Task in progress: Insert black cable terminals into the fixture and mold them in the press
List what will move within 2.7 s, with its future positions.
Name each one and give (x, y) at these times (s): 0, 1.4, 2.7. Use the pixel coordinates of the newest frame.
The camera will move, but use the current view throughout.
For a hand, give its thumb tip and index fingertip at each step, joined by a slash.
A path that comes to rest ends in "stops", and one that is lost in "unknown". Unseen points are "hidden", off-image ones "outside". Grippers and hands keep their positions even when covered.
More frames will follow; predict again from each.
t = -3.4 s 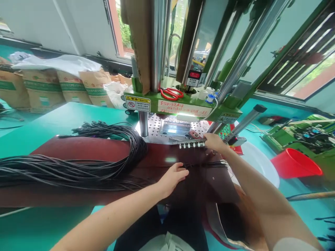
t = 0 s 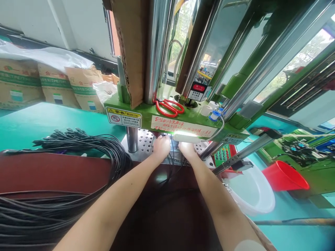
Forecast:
left hand: (166, 142)/(167, 141) (174, 143)/(172, 139) (172, 152)/(171, 143)
right hand: (181, 139)/(178, 137) (174, 144)/(175, 140) unknown

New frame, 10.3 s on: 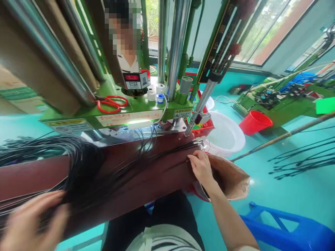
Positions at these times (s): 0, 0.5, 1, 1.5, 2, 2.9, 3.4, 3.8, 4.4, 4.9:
metal fixture bar: hidden hidden hidden hidden hidden (161, 141) (183, 149) (179, 149) stops
bunch of black cables with metal terminals: (178, 149) (178, 149) (169, 156) (173, 191) (169, 186) (155, 180) (167, 184) stops
right hand: (192, 158)/(187, 156) (185, 164)/(180, 159) (181, 152)/(175, 150) (167, 180)/(157, 186) (161, 158)/(149, 156) (175, 149)/(172, 146) (189, 159)/(181, 156) (185, 161)/(179, 156) (187, 161)/(181, 153) (186, 162)/(180, 153)

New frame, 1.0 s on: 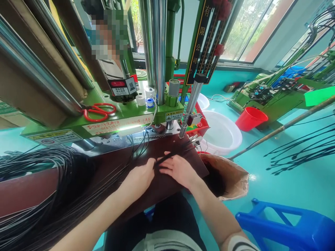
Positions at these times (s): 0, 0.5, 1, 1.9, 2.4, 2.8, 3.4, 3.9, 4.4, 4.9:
metal fixture bar: hidden hidden hidden (155, 145) (177, 152) (173, 152) (174, 153) (172, 153) (172, 150) (167, 154)
bunch of black cables with metal terminals: (163, 160) (166, 196) (163, 191) (149, 186) (162, 189) (162, 189) (161, 187) (160, 188) (156, 187) (159, 188)
left hand: (151, 170)/(154, 168) (170, 206)/(170, 201) (166, 175)/(173, 181) (153, 166)/(152, 168) (179, 172)/(173, 176) (177, 172)/(173, 176) (175, 166)/(173, 173) (174, 167)/(172, 174) (163, 160)/(165, 165) (169, 163)/(166, 169)
right hand: (174, 155)/(168, 153) (158, 186)/(148, 193) (151, 164)/(140, 162) (170, 152)/(167, 149) (183, 162)/(176, 159) (179, 164)/(173, 160) (181, 163)/(176, 156) (180, 165)/(175, 156) (180, 163)/(175, 155) (176, 167)/(171, 158)

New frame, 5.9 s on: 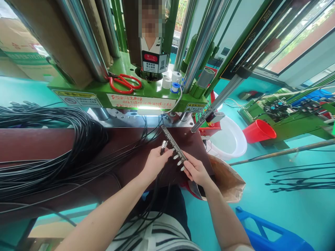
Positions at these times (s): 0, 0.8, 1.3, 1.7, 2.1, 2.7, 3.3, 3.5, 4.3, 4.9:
metal fixture bar: (175, 146) (174, 145) (172, 145) (174, 145) (172, 147) (183, 143) (156, 133) (159, 133) (157, 135) (160, 136)
bunch of black cables with metal terminals: (162, 176) (162, 175) (161, 175) (163, 174) (163, 175) (170, 169) (153, 154) (157, 153) (157, 158) (157, 158)
left hand: (174, 150)/(169, 155) (170, 146)/(167, 154) (168, 146)/(166, 154) (165, 141)/(163, 150) (165, 142)/(159, 151) (173, 148)/(173, 142) (137, 127)/(138, 127) (136, 129)/(135, 129) (134, 132)/(135, 134) (134, 132)/(135, 134)
right hand: (185, 160)/(179, 150) (186, 159)/(179, 151) (182, 161)/(177, 151) (185, 160)/(180, 149) (184, 162)/(179, 151) (192, 155)/(191, 149) (171, 134)/(168, 131) (177, 124)/(175, 124) (172, 128)/(169, 129) (172, 116)/(168, 114)

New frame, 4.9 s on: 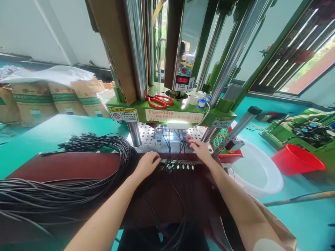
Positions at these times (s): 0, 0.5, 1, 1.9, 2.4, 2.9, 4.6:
bunch of black cables: (174, 149) (174, 149) (174, 149) (176, 147) (174, 143) (178, 150) (120, 172)
left hand: (159, 158)/(159, 160) (159, 158)/(160, 160) (160, 158)/(160, 160) (171, 142)/(171, 142) (176, 141)/(174, 139) (182, 142)/(189, 144) (129, 164)/(125, 166)

